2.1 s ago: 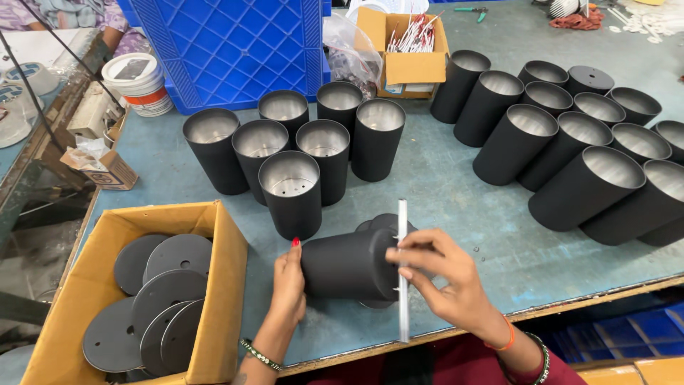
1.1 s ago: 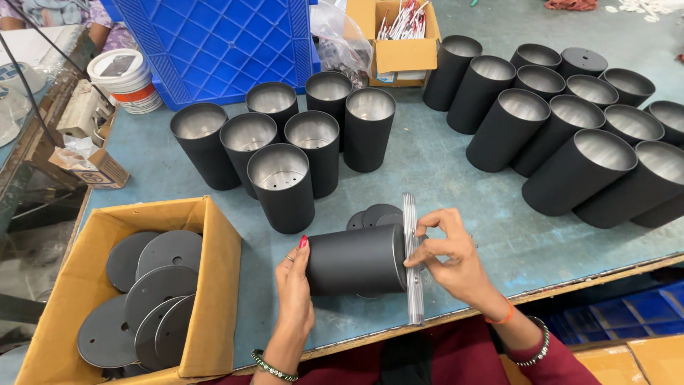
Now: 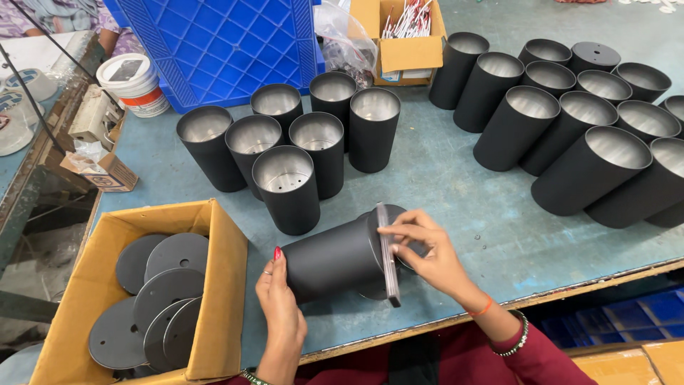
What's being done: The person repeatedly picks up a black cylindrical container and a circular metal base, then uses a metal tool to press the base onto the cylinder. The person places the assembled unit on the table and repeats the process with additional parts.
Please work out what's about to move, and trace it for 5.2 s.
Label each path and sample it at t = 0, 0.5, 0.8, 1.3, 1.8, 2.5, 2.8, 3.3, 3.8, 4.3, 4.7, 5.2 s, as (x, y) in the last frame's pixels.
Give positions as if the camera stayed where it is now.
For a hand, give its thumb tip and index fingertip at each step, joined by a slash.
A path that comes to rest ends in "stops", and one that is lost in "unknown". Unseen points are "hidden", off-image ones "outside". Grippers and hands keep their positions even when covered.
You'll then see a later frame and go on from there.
black metal cylinder: (331, 260) (336, 262) (330, 260) (323, 256) (334, 262) (313, 258) (320, 256) (424, 171) (418, 128) (407, 110) stops
black metal cylinder: (516, 128) (516, 128) (516, 128) (516, 128) (516, 128) (516, 128) (516, 128) (516, 128) (516, 128) (516, 128) (507, 145) (411, 188)
flat silver metal bar tool: (388, 255) (392, 253) (384, 261) (408, 234) (420, 223) (474, 235) (476, 239) (477, 240) (473, 233) (471, 232) (478, 237) (485, 233)
black round base disc with holes: (379, 252) (386, 253) (378, 244) (409, 228) (420, 241) (429, 238) stops
left hand: (279, 254)/(292, 255) (283, 255)/(297, 256) (277, 254)/(291, 255) (266, 255)/(281, 257) (279, 256)/(292, 257) (279, 255)/(284, 264) (326, 264)/(289, 252) (425, 198)/(440, 182) (421, 141)/(433, 121) (461, 116)/(495, 79) (512, 159)/(516, 153) (375, 168)/(377, 166)
right hand: (396, 249)/(383, 232) (393, 259)/(382, 224) (396, 260)/(384, 242) (427, 234)/(406, 219) (418, 233)/(389, 215) (462, 235)/(450, 214) (464, 241)/(456, 222) (463, 238)/(456, 221) (461, 235)/(455, 217) (464, 237)/(458, 212) (458, 239)/(463, 219) (461, 232)/(464, 213)

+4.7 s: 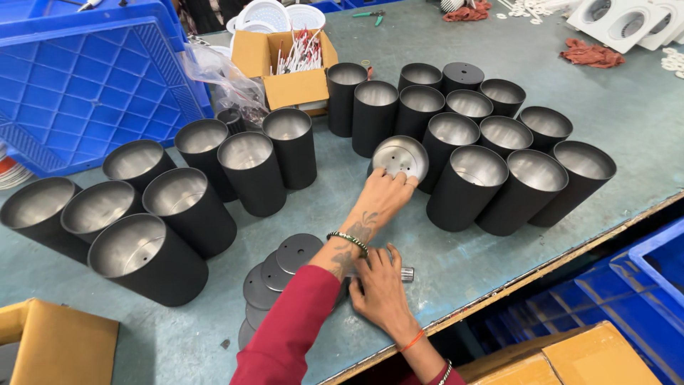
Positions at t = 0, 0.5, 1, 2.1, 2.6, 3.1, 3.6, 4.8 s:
black metal cylinder: (395, 171) (281, 241) (229, 332) (233, 341) (231, 334) (233, 333) (238, 329) (232, 361)
flat silver metal bar tool: (374, 274) (377, 270) (355, 261) (263, 334) (262, 326) (252, 335) (218, 337) outside
black round base disc with holes: hidden (340, 239) (274, 315) (286, 329) (285, 317) (268, 332) (255, 337) outside
left hand: (402, 185)/(405, 178) (233, 227)/(241, 222) (162, 333)/(180, 324) (175, 319)/(196, 323) (175, 314)/(195, 316) (178, 311)/(201, 312) (172, 309)/(195, 314) (187, 307)/(206, 322)
right hand: (355, 279)/(356, 257) (354, 272)/(354, 252) (362, 278)/(363, 246) (264, 353)/(263, 311) (263, 338)/(257, 298) (251, 348)/(245, 305) (227, 355)/(211, 311) outside

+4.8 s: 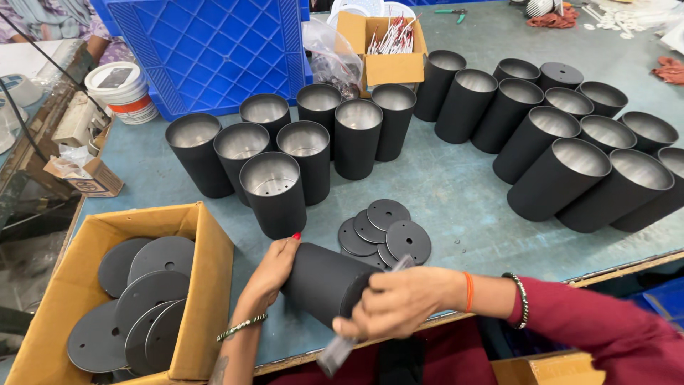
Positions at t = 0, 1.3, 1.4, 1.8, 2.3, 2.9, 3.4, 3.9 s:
black metal cylinder: (329, 287) (341, 265) (345, 261) (337, 260) (336, 274) (336, 257) stops
flat silver metal bar tool: (367, 315) (386, 250) (394, 245) (385, 243) (388, 282) (383, 233) (372, 227) (389, 243)
black round base disc with holes: (360, 303) (383, 259) (391, 254) (380, 253) (377, 277) (377, 245) (368, 233) (376, 238)
left hand: (296, 237)/(307, 253) (287, 244)/(306, 253) (287, 246)/(306, 251) (281, 248)/(304, 256) (290, 239)/(309, 253) (281, 246)/(300, 252) stops
right hand: (362, 318)/(335, 317) (387, 260)/(379, 219) (389, 238)/(384, 204) (381, 237)/(379, 210) (393, 290)/(373, 313) (388, 249)/(371, 221) (386, 245)/(374, 214) (400, 238)/(383, 243)

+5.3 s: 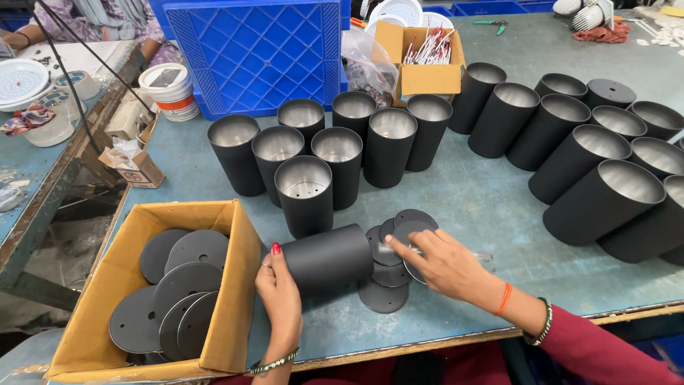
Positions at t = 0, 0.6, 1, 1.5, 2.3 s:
black metal cylinder: (324, 262) (375, 268) (403, 251) (461, 171) (452, 148)
flat silver metal bar tool: (433, 252) (435, 309) (445, 255) (493, 186) (493, 177)
left hand: (278, 249)/(297, 256) (386, 308)/(375, 294) (342, 277)/(322, 251) (325, 271)/(325, 259) (328, 283)/(329, 275)
right hand: (423, 263)/(389, 238) (413, 306)/(371, 299) (432, 268)/(433, 239) (460, 185)/(474, 167) (476, 169)/(466, 134)

